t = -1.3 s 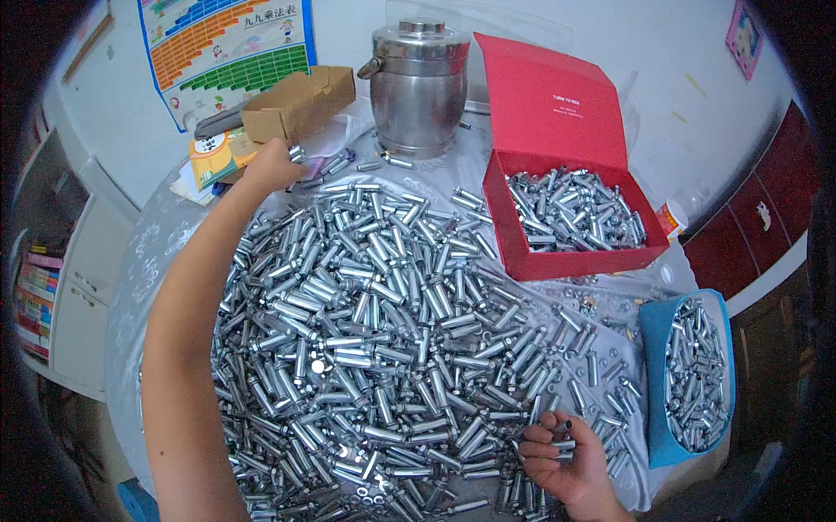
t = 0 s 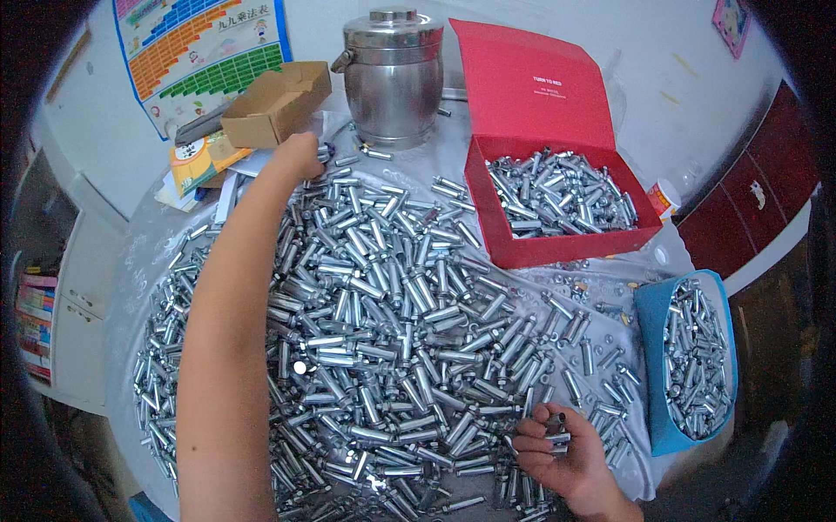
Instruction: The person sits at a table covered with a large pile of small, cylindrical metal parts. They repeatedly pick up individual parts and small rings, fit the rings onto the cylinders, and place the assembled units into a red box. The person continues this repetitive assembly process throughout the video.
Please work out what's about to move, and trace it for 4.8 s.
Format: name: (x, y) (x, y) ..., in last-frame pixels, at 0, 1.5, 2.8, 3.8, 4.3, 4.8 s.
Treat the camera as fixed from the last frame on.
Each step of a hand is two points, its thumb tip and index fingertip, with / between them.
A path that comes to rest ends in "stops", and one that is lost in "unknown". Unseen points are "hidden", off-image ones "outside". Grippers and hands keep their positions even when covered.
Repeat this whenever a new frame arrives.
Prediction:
bunch of metal sleeves: (323, 153) (355, 158) (295, 170) (303, 175) (251, 164) (344, 423)
bunch of metal sleeves: (556, 433) (555, 432) (554, 432) (537, 425) (529, 419) (560, 433)
left hand: (314, 168)/(309, 153) (352, 183)/(348, 166) (304, 187)/(300, 179) (308, 190)/(302, 168) (267, 170)/(263, 166) (361, 426)/(356, 401)
right hand: (557, 405)/(550, 417) (553, 403)/(546, 415) (552, 403)/(545, 416) (536, 399)/(527, 409) (528, 395)/(519, 402) (553, 395)/(555, 424)

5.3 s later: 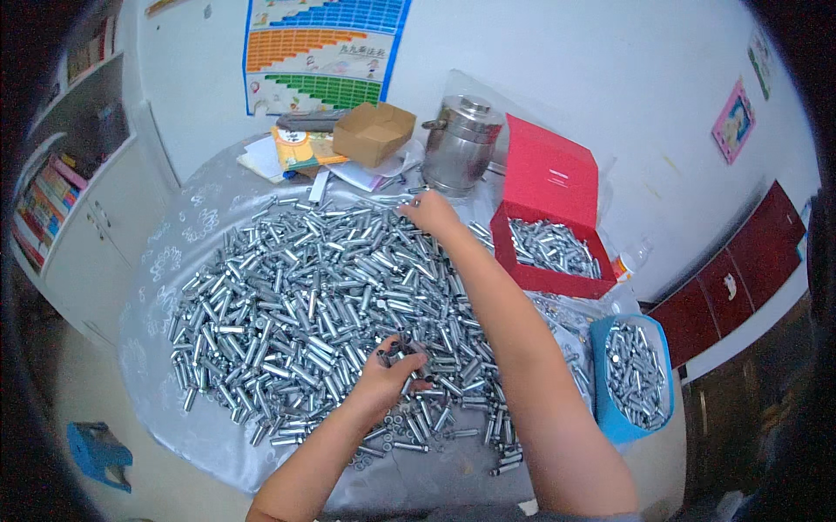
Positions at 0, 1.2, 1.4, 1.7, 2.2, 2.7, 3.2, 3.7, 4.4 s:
bunch of metal sleeves: (398, 352) (408, 364) stops
bunch of metal sleeves: (415, 201) (387, 193) (377, 183) (361, 191) (371, 189) (417, 192) (423, 194) (389, 192) (432, 182)
left hand: (422, 355)/(418, 347) (428, 366)/(422, 356) (433, 365)/(424, 352) (433, 365)/(427, 355) (436, 367)/(429, 358) (433, 367)/(427, 360) (433, 366)/(425, 357) (431, 365)/(422, 356) (437, 367)/(429, 359)
right hand: (400, 211)/(416, 211) (390, 204)/(394, 192) (375, 193)/(384, 186) (356, 207)/(366, 196) (363, 204)/(373, 191) (412, 203)/(420, 192) (415, 207)/(425, 198) (389, 201)/(394, 190) (430, 191)/(438, 179)

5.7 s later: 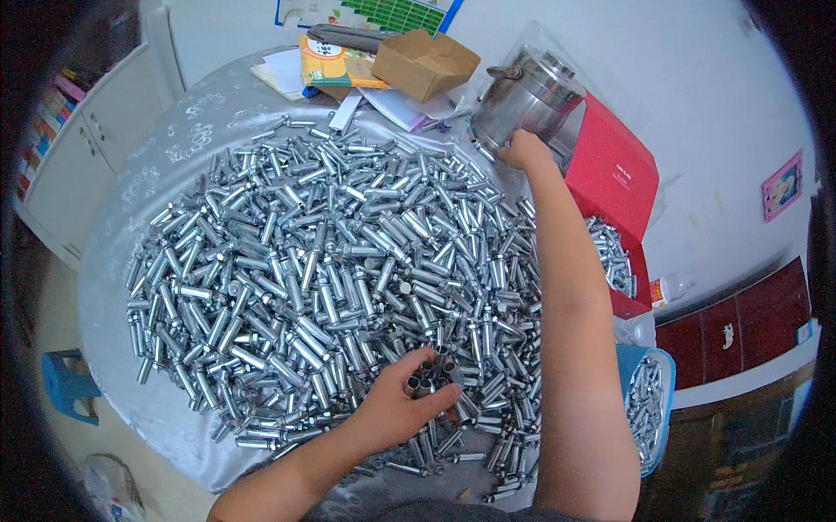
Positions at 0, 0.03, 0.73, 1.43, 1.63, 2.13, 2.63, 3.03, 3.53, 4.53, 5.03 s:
bunch of metal sleeves: (431, 375) (431, 375) (436, 384) (437, 384) (436, 382) (428, 360) (432, 387) (527, 388) (532, 375) hidden hidden
bunch of metal sleeves: (507, 144) (508, 145) (492, 135) (477, 126) (474, 138) (511, 141) (610, 370) (587, 384) (582, 393) hidden hidden
left hand: (460, 389)/(451, 378) (460, 389)/(451, 377) (460, 400)/(456, 381) (463, 399)/(456, 380) (464, 396)/(458, 379) (455, 377)/(444, 349) (468, 404)/(459, 369) (548, 401)/(540, 384) (548, 387)/(552, 361) (580, 393)/(535, 307) (375, 328)/(370, 297)
right hand: (500, 152)/(508, 142) (503, 153)/(511, 144) (466, 132)/(472, 129) (472, 143)/(484, 136) (469, 145)/(483, 137) (494, 146)/(511, 139) (606, 363)/(602, 353) (578, 379)/(580, 367) (579, 390)/(584, 368) (596, 386)/(593, 359) (575, 386)/(569, 372)

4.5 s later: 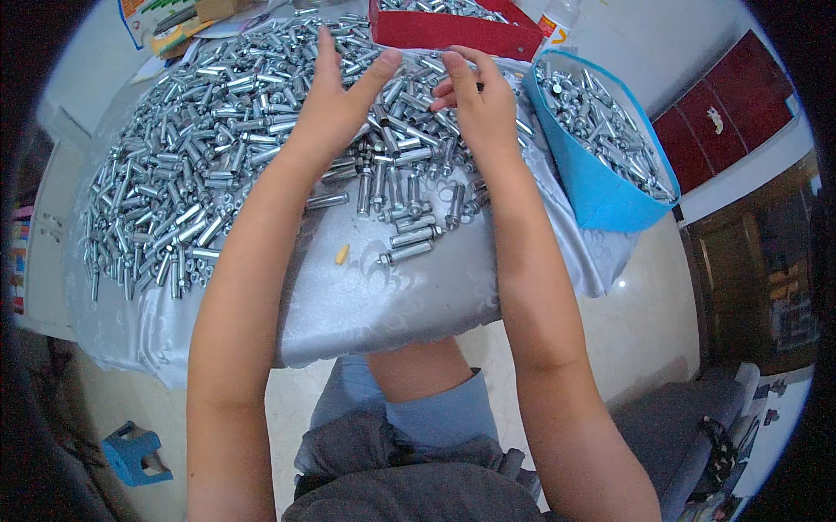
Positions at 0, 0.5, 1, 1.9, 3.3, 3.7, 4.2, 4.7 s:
silver bolt: hidden hidden hidden (247, 133) (307, 110) (334, 112) (345, 126) (304, 119)
metal sleeve: hidden hidden hidden (357, 106) (373, 94) (372, 110) (345, 127) (301, 120)
left hand: (393, 57)/(320, 36) (171, 102)/(170, 91) (218, 147)/(217, 134) (263, 135)/(250, 128) (325, 88)/(334, 101) (325, 92)/(353, 113) (368, 113)/(369, 116) (343, 95)/(349, 121)
right hand: (442, 60)/(449, 60) (430, 83)/(429, 85) (371, 82)/(365, 61) (356, 128)/(358, 99) (367, 100)/(366, 85) (355, 121)/(352, 101) (354, 133)/(345, 98) (353, 122)/(354, 102)

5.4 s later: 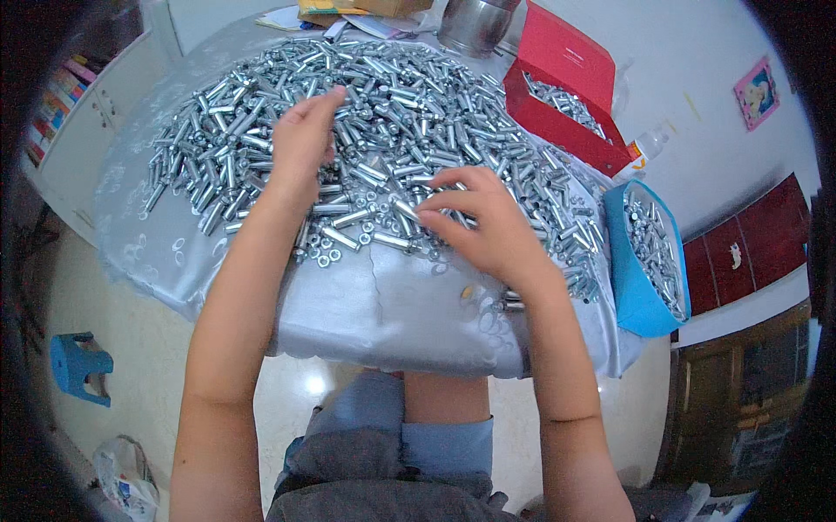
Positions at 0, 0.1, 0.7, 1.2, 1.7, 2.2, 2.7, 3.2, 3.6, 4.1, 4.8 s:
silver bolt: (412, 142) (401, 139) (343, 120) (343, 124) (348, 125) (367, 135) (388, 146) (398, 155) (382, 167) (388, 155) (348, 117)
metal sleeve: (409, 143) (398, 139) (340, 122) (340, 125) (345, 126) hidden hidden hidden hidden (382, 156) (344, 119)
flat metal washer: hidden hidden hidden hidden hidden hidden (396, 162) (414, 156) (389, 172) (401, 154) (361, 113)
left hand: (343, 93)/(344, 108) (363, 100)/(362, 116) (379, 106)/(373, 120) (378, 109)/(373, 120) (385, 114)/(376, 128) (379, 112)/(371, 127) (395, 127)/(378, 150) (394, 144)/(384, 159) (390, 148)/(380, 161) (396, 136)/(402, 149) (356, 99)/(369, 113)
right hand: (431, 223)/(430, 204) (391, 230)/(393, 208) (397, 223)/(380, 201) (382, 236)/(379, 221) (384, 235)/(382, 217) (378, 224)/(378, 209) (400, 173)/(407, 163) (406, 164)/(417, 152) (397, 178)/(400, 165) (416, 165)/(418, 152) (379, 202)/(369, 185)

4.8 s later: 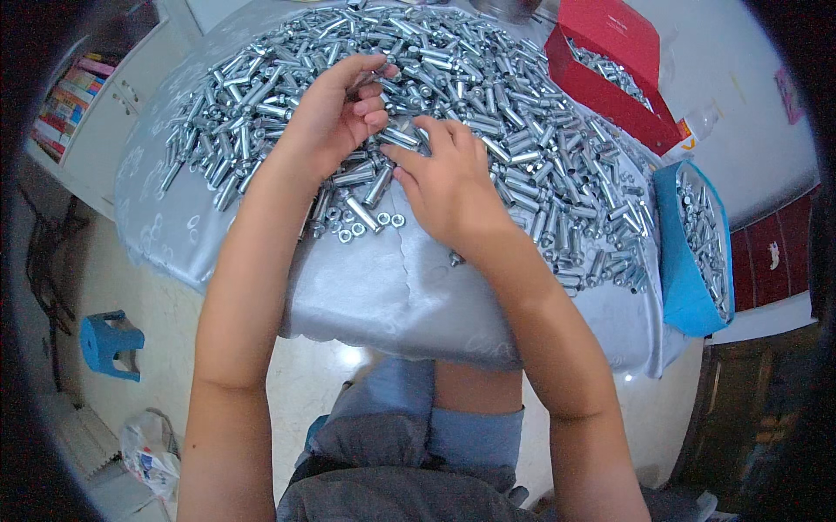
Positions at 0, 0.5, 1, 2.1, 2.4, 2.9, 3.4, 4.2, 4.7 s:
silver bolt: (370, 78) (373, 80) (381, 88) (420, 126) (417, 119) (424, 124) (435, 126) (408, 111) (420, 130)
metal sleeve: (364, 81) (367, 83) (375, 89) (410, 125) (407, 120) (413, 126) (408, 120) (402, 112) (413, 129)
flat metal washer: (384, 73) (387, 75) (393, 85) (429, 125) (428, 118) hidden hidden (416, 109) hidden
small metal lock ring: hidden hidden (416, 173) (440, 117) (438, 113) (437, 117) hidden hidden hidden
left hand: (377, 58)/(394, 73) (379, 65)/(398, 77) (390, 71)/(404, 85) (426, 108)/(412, 122) (425, 101)/(419, 118) (432, 105)/(411, 121) (441, 109)/(446, 129) (412, 95)/(412, 113) (432, 111)/(421, 126)
right hand: (408, 171)/(397, 151) (426, 179)/(415, 164) (426, 178)/(427, 165) (449, 121)/(449, 109) (449, 120)/(448, 110) (449, 127)/(455, 115) (430, 158)/(459, 130) (434, 153)/(439, 135) (442, 136)/(443, 121)

